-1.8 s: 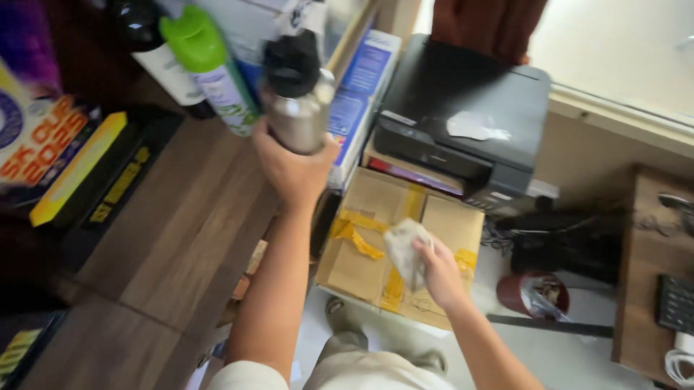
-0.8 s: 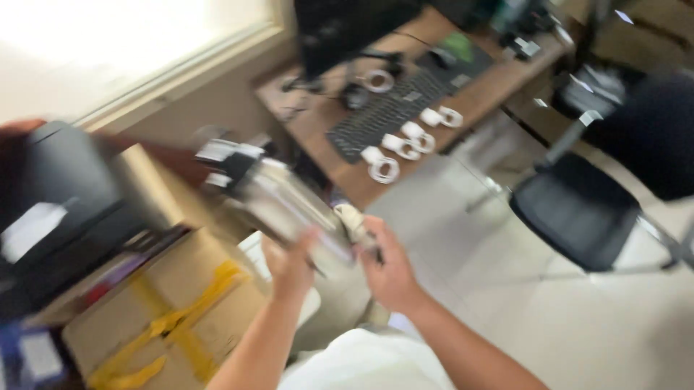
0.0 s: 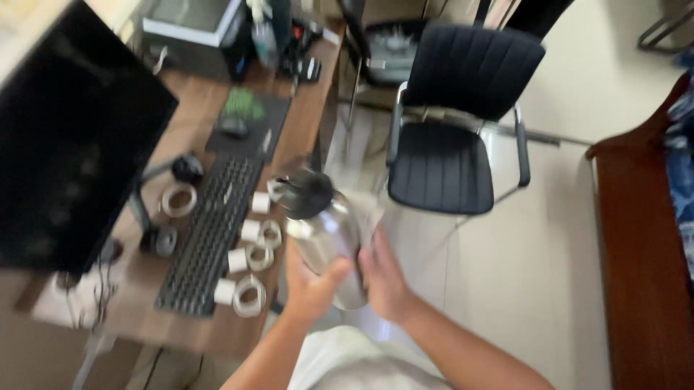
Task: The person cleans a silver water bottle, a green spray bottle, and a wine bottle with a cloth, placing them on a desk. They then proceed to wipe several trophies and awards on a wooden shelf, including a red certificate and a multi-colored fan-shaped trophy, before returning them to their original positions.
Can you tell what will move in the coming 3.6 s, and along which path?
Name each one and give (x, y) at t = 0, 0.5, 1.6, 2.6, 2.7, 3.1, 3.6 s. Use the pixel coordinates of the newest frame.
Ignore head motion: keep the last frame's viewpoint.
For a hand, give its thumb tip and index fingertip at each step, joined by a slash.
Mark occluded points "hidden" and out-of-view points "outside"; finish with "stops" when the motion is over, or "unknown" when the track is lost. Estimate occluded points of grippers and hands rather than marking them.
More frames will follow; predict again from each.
silver water bottle: (327, 238) (319, 210) (304, 63) (325, 38) (308, 51) stops
off-white cleaning cloth: (367, 217) (327, 153) (346, 97) (341, 108) (338, 115) (310, 170) (309, 358)
left hand: (352, 266)/(324, 217) (306, 213)/(322, 187) (324, 59)/(288, 54) (336, 58)/(305, 43) (328, 75)/(298, 65) (306, 176)/(310, 182) (307, 373)/(310, 359)
right hand: (369, 248)/(367, 218) (317, 181)/(310, 140) (354, 105)/(344, 91) (345, 108)/(335, 100) (341, 115)/(331, 107) (315, 165)/(308, 170) (305, 353)/(306, 360)

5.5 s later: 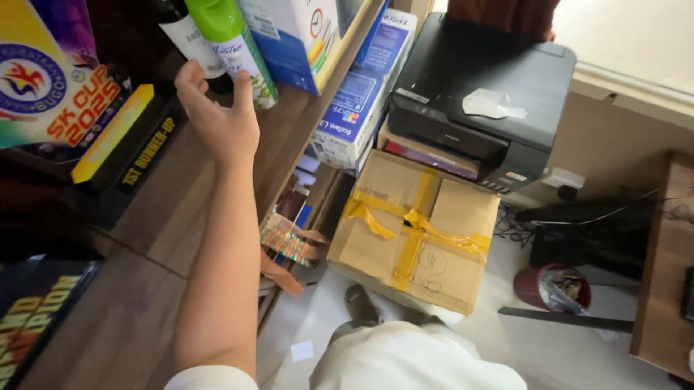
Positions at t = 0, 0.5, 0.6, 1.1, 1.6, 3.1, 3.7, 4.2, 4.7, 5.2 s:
green spray can: (233, 49) (226, 27) (212, 16) (445, 130) (676, 335) outside outside outside stops
left hand: (244, 77)/(199, 63) (265, 60)/(200, 28) (260, 54)/(197, 28) (498, 175)/(473, 135) outside outside outside outside outside outside

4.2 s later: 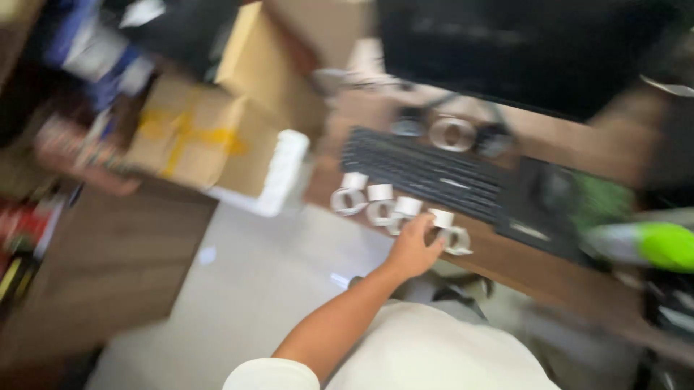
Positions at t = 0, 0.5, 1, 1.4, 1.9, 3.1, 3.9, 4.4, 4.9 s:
wine bottle with white label: outside outside outside outside outside outside (100, 183) (77, 204) (47, 135)
off-white cleaning cloth: (378, 277) (211, 235) (64, 198) (59, 188) outside (54, 146) (89, 180) (56, 165) (38, 138)
left hand: (442, 240)/(434, 220) (282, 275)/(275, 263) (71, 255)/(67, 247) outside outside outside (84, 221)/(95, 187) (40, 233)/(83, 216) (54, 171)/(61, 133)

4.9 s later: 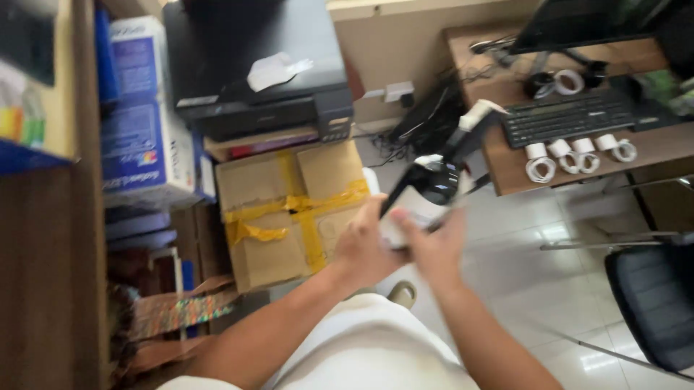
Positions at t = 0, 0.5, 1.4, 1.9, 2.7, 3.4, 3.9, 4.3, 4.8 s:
wine bottle with white label: (428, 190) (402, 200) (399, 207) (358, 241) (303, 245) (313, 255) (216, 227) outside outside
off-white cleaning cloth: (463, 184) (397, 147) (429, 175) (338, 175) (221, 190) hidden hidden (71, 228) (33, 278)
left hand: (406, 246)/(382, 198) (388, 269)/(404, 235) (467, 285)/(438, 254) (381, 312)/(348, 296) (328, 334)/(314, 294) (375, 336)/(377, 271) (289, 263)/(218, 244) (57, 260)/outside outside
right hand: (398, 216)/(433, 181) (423, 185)/(392, 152) (460, 286)/(391, 228) (337, 191)/(325, 166) (244, 179)/(225, 172) (346, 293)/(284, 260) (205, 287)/(168, 230) (29, 229)/(15, 207) (41, 280)/(14, 272)

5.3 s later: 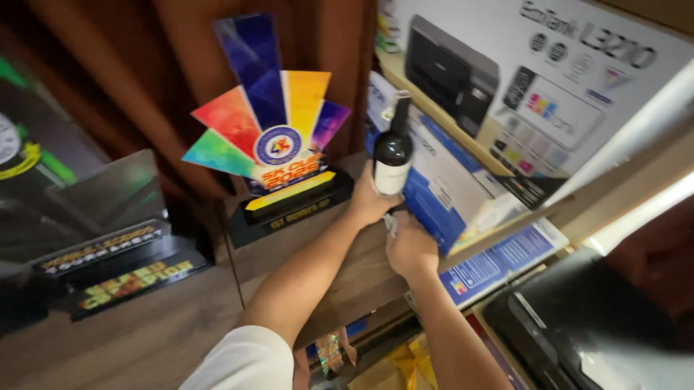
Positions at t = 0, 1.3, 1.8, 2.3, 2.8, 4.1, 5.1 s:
off-white cleaning cloth: (390, 224) (331, 218) (322, 252) (313, 306) outside outside outside
red Mardi Gras award plaque: (183, 370) (183, 370) (183, 370) (183, 370) (183, 370) (183, 370) (206, 386)
left hand: (403, 194)/(385, 165) (256, 242)/(223, 224) (256, 291)/(212, 264) outside outside outside outside
right hand: (391, 230)/(399, 216) (323, 220)/(343, 190) (320, 260)/(328, 239) (307, 321)/(325, 288) outside outside outside

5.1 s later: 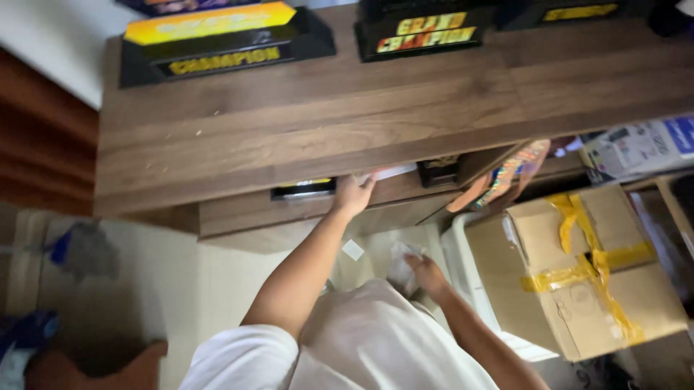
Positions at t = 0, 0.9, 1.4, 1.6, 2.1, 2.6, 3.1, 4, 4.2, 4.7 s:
off-white cleaning cloth: (402, 265) (452, 244) (419, 288) (425, 270) (379, 326) (361, 376) (452, 277) (507, 283) (504, 276) (469, 254)
red Mardi Gras award plaque: (385, 173) (398, 203) (406, 227) (387, 252) (371, 280) (366, 305) (403, 302) (469, 258) (461, 256) (437, 271)
left hand: (377, 179)/(361, 163) (393, 212)/(385, 212) (399, 239)/(404, 235) (381, 260)/(387, 256) (357, 290)/(366, 285) (355, 316)/(364, 309) (386, 304)/(394, 297) (455, 283)/(449, 271) (442, 281)/(435, 268) (416, 294)/(408, 272)
right hand: (408, 256)/(406, 258) (457, 240)/(459, 237) (429, 295)/(427, 283) (436, 275)/(431, 261) (397, 336)/(395, 320) (384, 388)/(375, 373) (472, 294)/(461, 288) (488, 280)/(483, 264) (492, 270)/(488, 255) (462, 279)/(457, 259)

